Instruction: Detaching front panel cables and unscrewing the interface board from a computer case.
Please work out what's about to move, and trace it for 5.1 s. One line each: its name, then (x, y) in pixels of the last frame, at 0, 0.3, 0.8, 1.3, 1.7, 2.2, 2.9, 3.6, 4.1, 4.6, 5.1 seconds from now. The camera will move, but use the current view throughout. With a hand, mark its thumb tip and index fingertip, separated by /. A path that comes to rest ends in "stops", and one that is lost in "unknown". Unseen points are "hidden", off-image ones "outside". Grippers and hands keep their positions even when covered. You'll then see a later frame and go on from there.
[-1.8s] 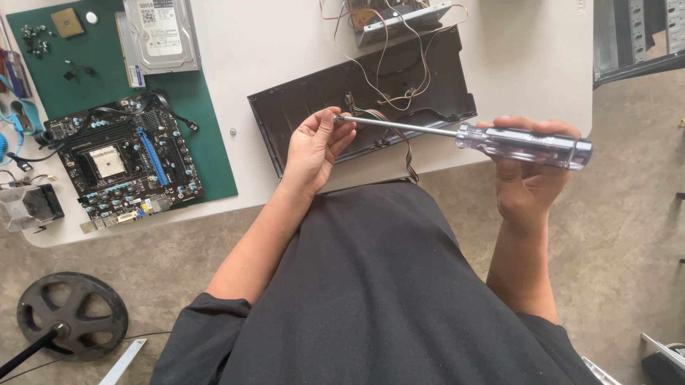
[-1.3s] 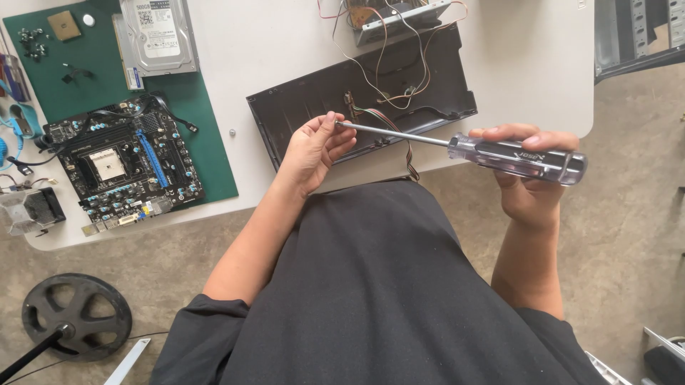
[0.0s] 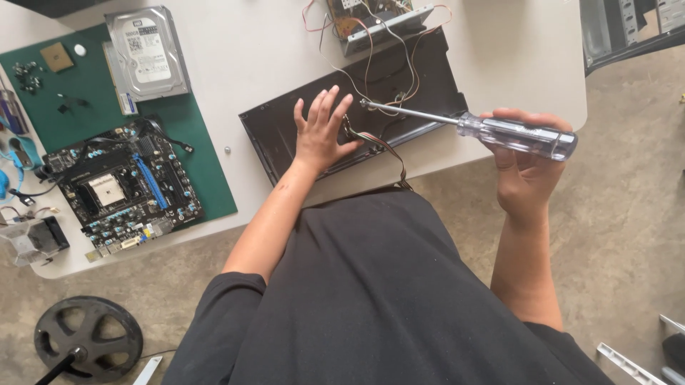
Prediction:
screwdriver with clear handle: (479, 127) (480, 127) (482, 130) (474, 129) (469, 130) (468, 132) (444, 123) (387, 100) (396, 90) (374, 89) (412, 95)
small silver screw: (364, 103) (361, 100) (367, 103) (358, 103) (360, 108) (360, 110) (361, 111) (339, 103) (332, 93) (334, 92) (328, 104)
left hand: (360, 141)/(350, 101) (345, 121)/(350, 125) (346, 119)/(346, 119) (342, 118)/(342, 115) (352, 118)/(350, 117) (347, 119)/(346, 117) (352, 123)/(345, 118) (351, 122)/(346, 117) (350, 123)/(345, 117) (348, 124)/(346, 116) (334, 106)/(322, 91)
right hand: (498, 144)/(527, 121) (501, 147)/(529, 123) (503, 151)/(531, 127) (494, 151)/(524, 128) (488, 147)/(519, 126) (488, 148)/(519, 126) (459, 134)/(484, 114) (398, 108)/(409, 83) (408, 99)/(423, 74) (384, 98)/(395, 74) (431, 102)/(452, 74)

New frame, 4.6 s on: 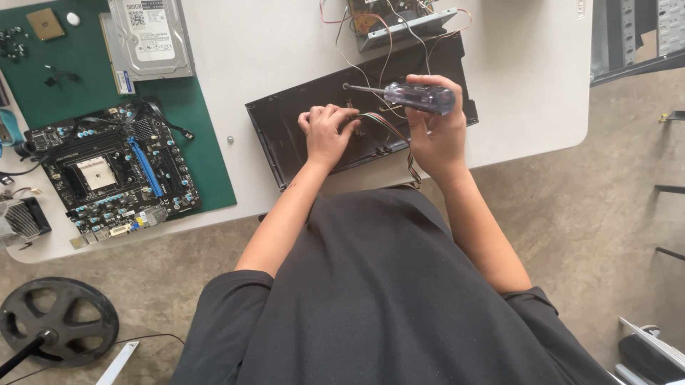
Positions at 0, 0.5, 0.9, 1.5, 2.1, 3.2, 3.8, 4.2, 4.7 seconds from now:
screwdriver with clear handle: (401, 93) (439, 103) (448, 113) (434, 116) (430, 128) (438, 106) (432, 98) stops
small silver screw: (346, 87) (339, 99) (337, 92) (316, 87) (307, 87) (357, 94) (355, 86) stops
left hand: (357, 121)/(356, 113) (347, 103)/(336, 86) (319, 87)/(321, 79) (312, 85)/(317, 80) (301, 83)/(310, 83) (355, 128)/(355, 109) (354, 118)/(355, 114) (357, 113)/(353, 114) (357, 113)/(352, 116)
right hand: (410, 103)/(426, 80) (458, 112)/(484, 85) (473, 126)/(501, 102) (461, 135)/(488, 110) (460, 151)/(485, 129) (451, 117)/(479, 94) (443, 111)/(467, 86) stops

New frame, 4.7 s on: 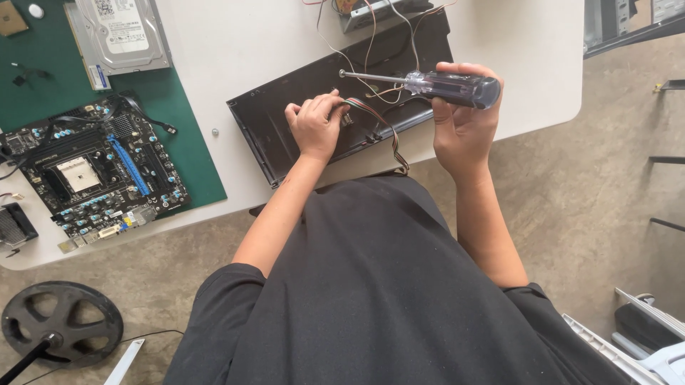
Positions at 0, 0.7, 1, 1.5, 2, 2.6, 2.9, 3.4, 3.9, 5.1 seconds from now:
screwdriver with clear handle: (422, 83) (415, 88) (403, 87) (387, 80) (359, 74) (358, 80) (359, 80) (360, 80) (361, 66) (359, 81)
small silver screw: (341, 73) (345, 85) (337, 90) (334, 91) (330, 97) (332, 98) (332, 98) (335, 101) (331, 97) (332, 96)
right hand: (436, 97)/(461, 70) (425, 99)/(446, 74) (413, 96)/(433, 70) (383, 89)/(411, 65) (374, 84)/(361, 40) (363, 88)/(386, 63) (370, 85)/(386, 71) (348, 70)/(392, 44) (359, 75)/(385, 44) (376, 82)/(386, 71)

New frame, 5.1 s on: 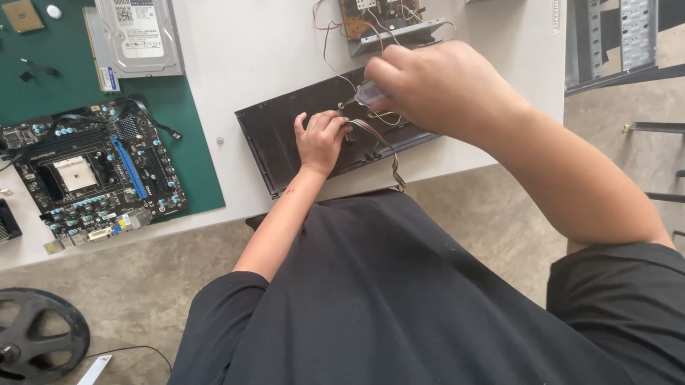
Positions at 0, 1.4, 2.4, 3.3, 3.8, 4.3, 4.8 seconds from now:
screwdriver with clear handle: (367, 94) (376, 75) (367, 86) (369, 96) (371, 91) (370, 96) (380, 91)
right hand: (382, 97)/(392, 87) (365, 88)/(390, 64) (368, 88)/(395, 73) (364, 113)/(386, 79) (376, 102)/(406, 78) (363, 85)/(397, 70) (346, 102)/(356, 95)

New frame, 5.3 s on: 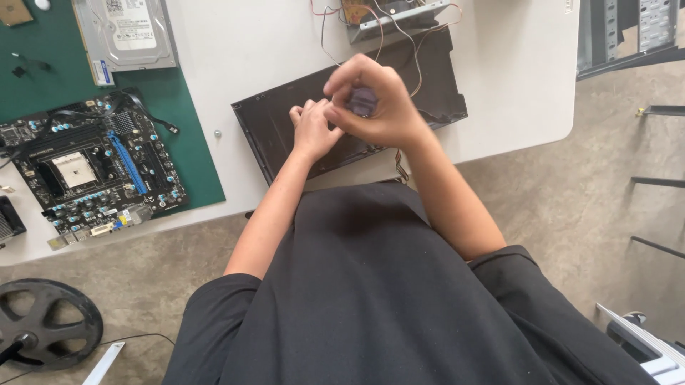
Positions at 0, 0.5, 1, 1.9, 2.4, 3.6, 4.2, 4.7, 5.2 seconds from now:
screwdriver with clear handle: (361, 102) (362, 88) (412, 84) (458, 134) (464, 145) (461, 144) (439, 136) (415, 138) (402, 144)
small silver screw: (217, 134) (217, 134) (217, 134) (295, 124) (305, 131) (304, 124) (368, 136) (360, 140) (356, 142)
left hand: (342, 123)/(339, 114) (348, 120)/(339, 117) (220, 136)/(214, 121) (289, 126)/(292, 120) (300, 131)/(303, 128) (303, 129)/(305, 120) (336, 158)/(333, 140) stops
right hand: (325, 103)/(334, 89) (339, 70)/(351, 78) (415, 83)/(452, 49) (540, 128)/(547, 117) (546, 151)/(559, 134) (514, 167)/(526, 139) (454, 136)/(482, 119) (418, 139)/(443, 121) (400, 149)/(424, 131)

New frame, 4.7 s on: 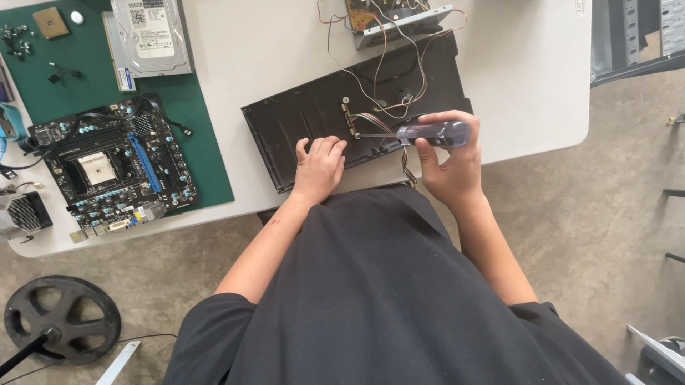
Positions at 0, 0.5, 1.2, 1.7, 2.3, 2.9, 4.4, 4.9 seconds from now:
screwdriver with clear handle: (413, 135) (400, 141) (396, 148) (395, 147) (391, 140) (402, 139) (390, 155) (390, 132)
left hand: (341, 159)/(344, 143) (341, 160)/(342, 145) (347, 150)/(348, 131) (355, 140)/(356, 134) (352, 135)/(355, 131) (356, 140)/(356, 133) (354, 139)/(357, 134) (390, 139)/(383, 120)
right hand: (416, 136)/(441, 118) (398, 146)/(422, 128) (392, 155)/(414, 138) (390, 154)/(410, 136) (383, 148)/(403, 129) (395, 146)/(419, 127) (385, 171)/(393, 146) (367, 137)/(407, 124)

